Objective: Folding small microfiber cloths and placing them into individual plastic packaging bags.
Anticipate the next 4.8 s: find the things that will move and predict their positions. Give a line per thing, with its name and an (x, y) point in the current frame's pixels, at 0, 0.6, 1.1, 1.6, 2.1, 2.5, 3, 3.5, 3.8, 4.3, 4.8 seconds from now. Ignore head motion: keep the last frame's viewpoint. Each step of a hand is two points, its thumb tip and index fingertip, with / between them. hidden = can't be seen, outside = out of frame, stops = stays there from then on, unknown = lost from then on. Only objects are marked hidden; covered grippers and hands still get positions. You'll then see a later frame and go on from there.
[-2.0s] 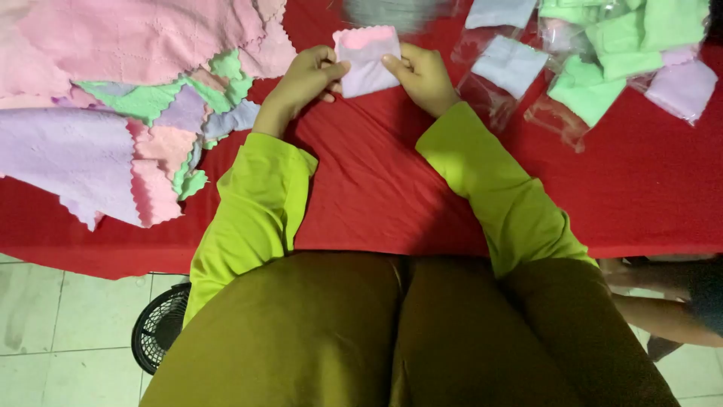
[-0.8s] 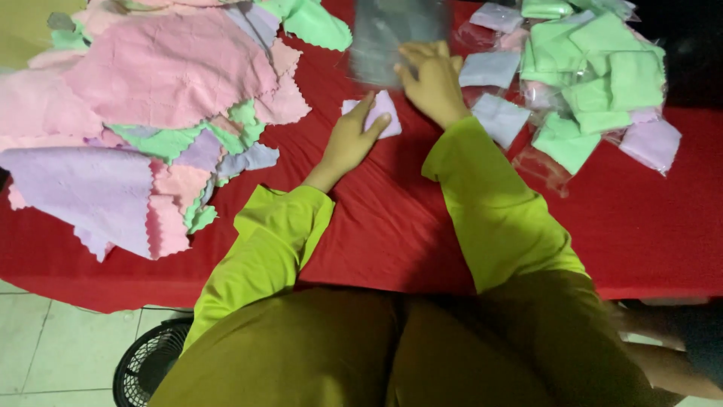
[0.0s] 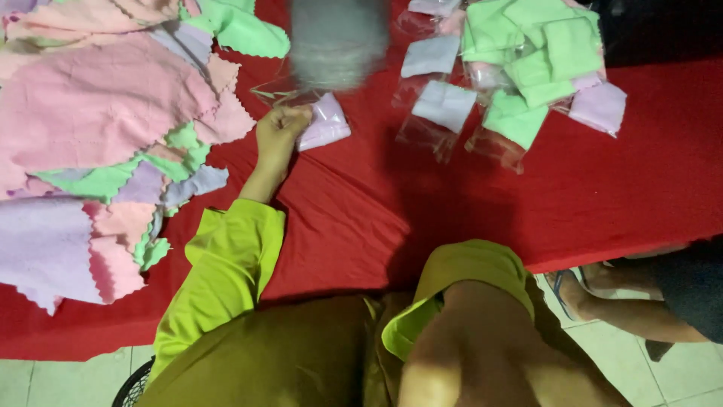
lavender and pink microfiber cloth: (323, 122) (323, 122) (323, 122) (327, 120) (323, 111) (332, 113) (328, 110) (326, 97) (330, 86) (328, 101) (321, 97)
clear plastic bag: (299, 99) (289, 99) (284, 111) (274, 103) (262, 101) (272, 94) (265, 96) (281, 93) (292, 91) (282, 95) (293, 93)
left hand: (310, 114)/(305, 115) (307, 119)/(306, 116) (296, 112)/(292, 110) (272, 99)/(247, 85) (286, 99)/(269, 72) (284, 91)/(289, 83) (296, 93)/(288, 70) (290, 90)/(285, 62) (303, 97)/(306, 80) (318, 103)/(293, 61) (315, 112)/(320, 91)
right hand: (452, 324)/(385, 269) (346, 152)/(346, 144) (336, 52)/(346, 80) (337, 122)/(353, 110) (317, 98)/(310, 82) (321, 100)/(341, 83) (318, 97)/(347, 58) (311, 111)/(354, 49) (336, 94)/(351, 55) (338, 73)/(318, 72) (348, 68)/(303, 68)

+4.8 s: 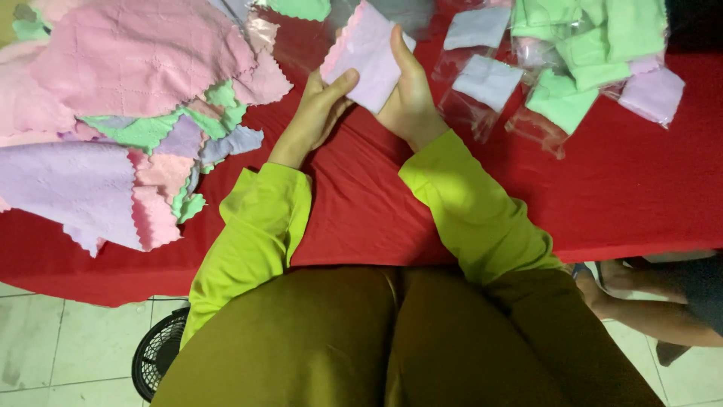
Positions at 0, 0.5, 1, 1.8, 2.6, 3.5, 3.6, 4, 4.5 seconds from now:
lavender and pink microfiber cloth: (366, 55) (352, 50) (332, 55) (344, 39) (512, 20) (516, 30) stops
clear plastic bag: (339, 47) (333, 44) (319, 46) (353, 44) (512, 26) (519, 33) stops
pink microfiber cloth with lavender back: (142, 54) (142, 54) (142, 54) (142, 54) (142, 54) (375, 56) (379, 55) (333, 89) (333, 107)
left hand: (355, 73)/(361, 53) (341, 56)/(343, 41) (335, 60)/(331, 39) (371, 86)/(378, 76) (245, 60)/(245, 36) (312, 78)/(319, 49) (283, 74)/(291, 43) (248, 64)/(239, 49) (282, 112)/(269, 69)
right hand: (397, 26)/(347, 24) (381, 45)/(359, 34) (364, 57)/(344, 50) (362, 69)/(365, 37) (531, 18)/(544, 20) (426, 24)/(425, 14) (466, 4)/(473, 25) (399, 58)/(419, 36) (389, 106)/(394, 67)

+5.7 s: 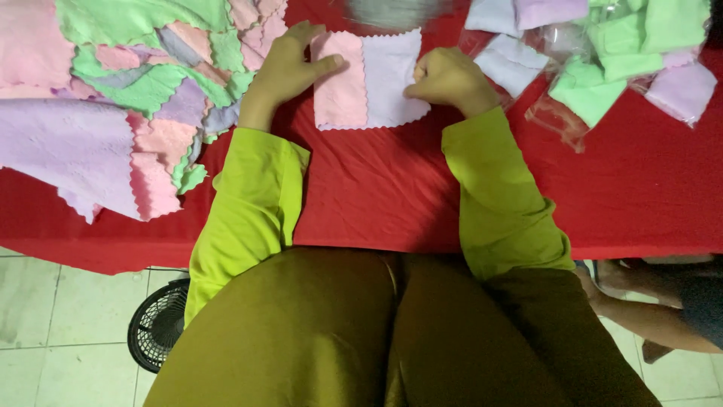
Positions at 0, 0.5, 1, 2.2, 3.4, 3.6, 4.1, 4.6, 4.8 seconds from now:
pink microfiber cloth with lavender back: (367, 80) (344, 74) (340, 79) (362, 79) (347, 72) (349, 73) (347, 70) (368, 53) (376, 52)
clear plastic bag: hidden hidden hidden hidden (283, 7) outside (289, 2) (302, 9) (332, 2)
left hand: (344, 62)/(323, 26) (327, 57)/(329, 29) (312, 70)/(327, 55) (348, 63)/(355, 61) (308, 2)/outside outside outside outside outside
right hand: (410, 94)/(420, 87) (328, 100)/(331, 86) (329, 89)/(324, 78) (357, 64)/(371, 65) (370, 60)/(364, 50) (377, 55)/(393, 51) (355, 82)/(375, 79) (364, 48)/(372, 26) (369, 47)/(388, 27)

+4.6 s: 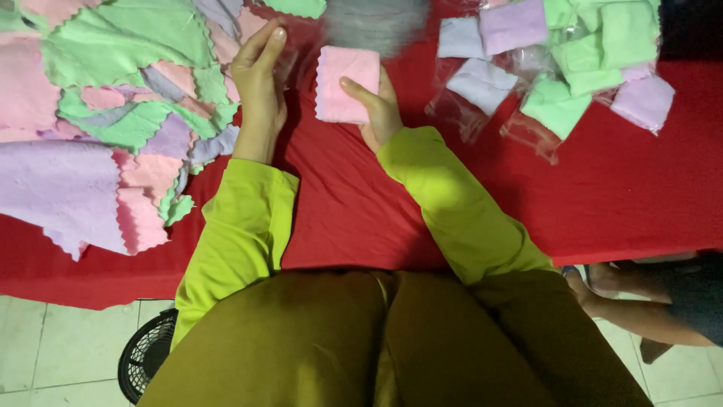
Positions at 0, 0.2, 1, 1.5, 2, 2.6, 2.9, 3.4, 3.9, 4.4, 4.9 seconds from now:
pink microfiber cloth with lavender back: (347, 85) (355, 84) (362, 86) (352, 89) (376, 74) (369, 86) (370, 86) (371, 74) (371, 64) (380, 52) (386, 45)
clear plastic bag: (282, 47) (311, 40) (310, 47) (300, 48) (315, 50) (320, 52) (319, 49) (321, 48) (323, 46) (328, 47) (330, 45)
left hand: (283, 34)/(278, 21) (300, 37)/(299, 29) (313, 42)/(324, 45) (314, 38)/(331, 36) (323, 48)/(344, 39) (332, 53)/(334, 72) (329, 53)/(343, 58) (338, 61)/(343, 34) (336, 59)/(338, 31) (335, 60)/(337, 36) (343, 61)/(346, 30)
right hand: (343, 81)/(351, 59) (349, 79)/(366, 58) (359, 68)/(381, 48) (341, 83)/(372, 22) (366, 60)/(413, 15) (359, 63)/(375, 46) (359, 63)/(377, 50) (360, 67)/(394, 29) (353, 71)/(411, 10) (367, 70)/(422, 4) (367, 60)/outside

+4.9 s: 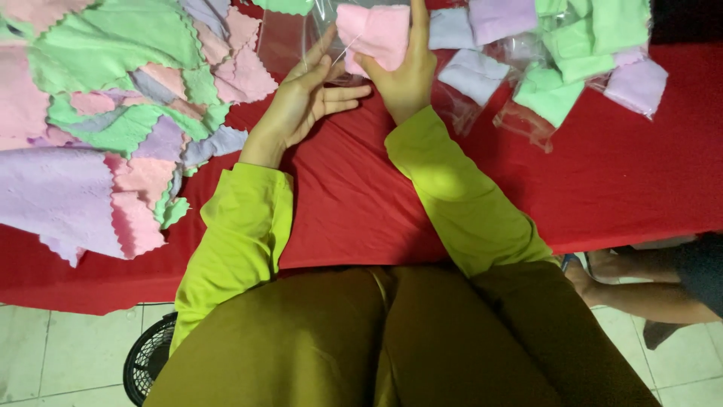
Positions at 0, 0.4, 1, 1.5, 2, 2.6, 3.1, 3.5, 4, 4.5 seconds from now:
pink microfiber cloth with lavender back: (373, 38) (372, 41) (351, 51) (349, 68) (313, 47) (473, 20) (540, 10) (501, 38) stops
clear plastic bag: (316, 41) (323, 37) (309, 43) (318, 56) (296, 41) (437, 32) (538, 13) (504, 40) stops
green microfiber cloth with pink back: (113, 45) (113, 45) (113, 45) (113, 45) (113, 45) (113, 45) (91, 63) (89, 60) (298, 71) (350, 75)
left hand: (331, 57)/(333, 25) (329, 55)/(331, 27) (346, 72)/(347, 45) (347, 78)/(344, 53) (304, 40)/(297, 19) (355, 79)/(362, 56) (199, 47)/(204, 43) (206, 42)/(199, 16) (351, 93)/(366, 57) (310, 51)/(326, 40)
right hand: (356, 54)/outside (352, 58)/outside (372, 33)/(338, 28) (349, 62)/(332, 54) (350, 58)/(334, 47) outside (537, 27)/(542, 36) (467, 14)/(465, 16) (355, 60)/(360, 59) (346, 82)/outside

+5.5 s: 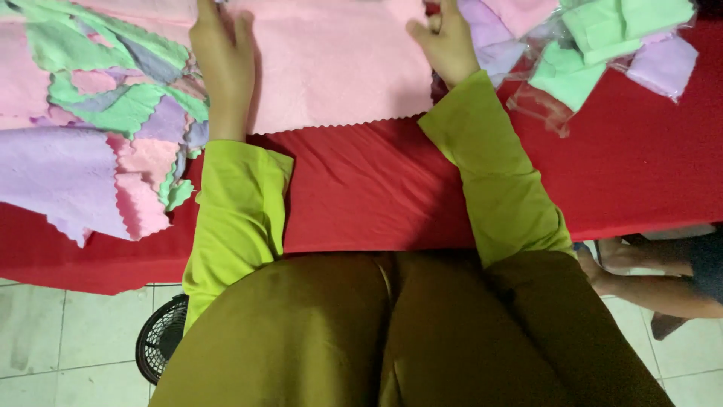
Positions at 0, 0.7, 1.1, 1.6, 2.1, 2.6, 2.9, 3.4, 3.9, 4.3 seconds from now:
green microfiber cloth with pink back: (339, 66) (353, 84) (353, 83) (358, 82) (353, 86) (343, 81) (350, 84) (354, 86) (322, 84) (322, 86)
left hand: (247, 18)/outside (320, 43)/(307, 11) (330, 60)/(328, 37) (345, 78)/(322, 44) (315, 52)/(297, 32) (284, 22)/(282, 20) (329, 63)/(315, 36) (340, 72)/(306, 45) (311, 51)/(300, 23) (314, 73)/(320, 43)
right hand: (403, 41)/(414, 6) (345, 60)/(347, 39) (342, 100)/(345, 51) (387, 97)/(430, 103) (349, 93)/(368, 91) (330, 85)/(326, 38) (338, 97)/(342, 51) (390, 105)/(431, 95) (320, 109)/(322, 101) (320, 123)/(322, 123)

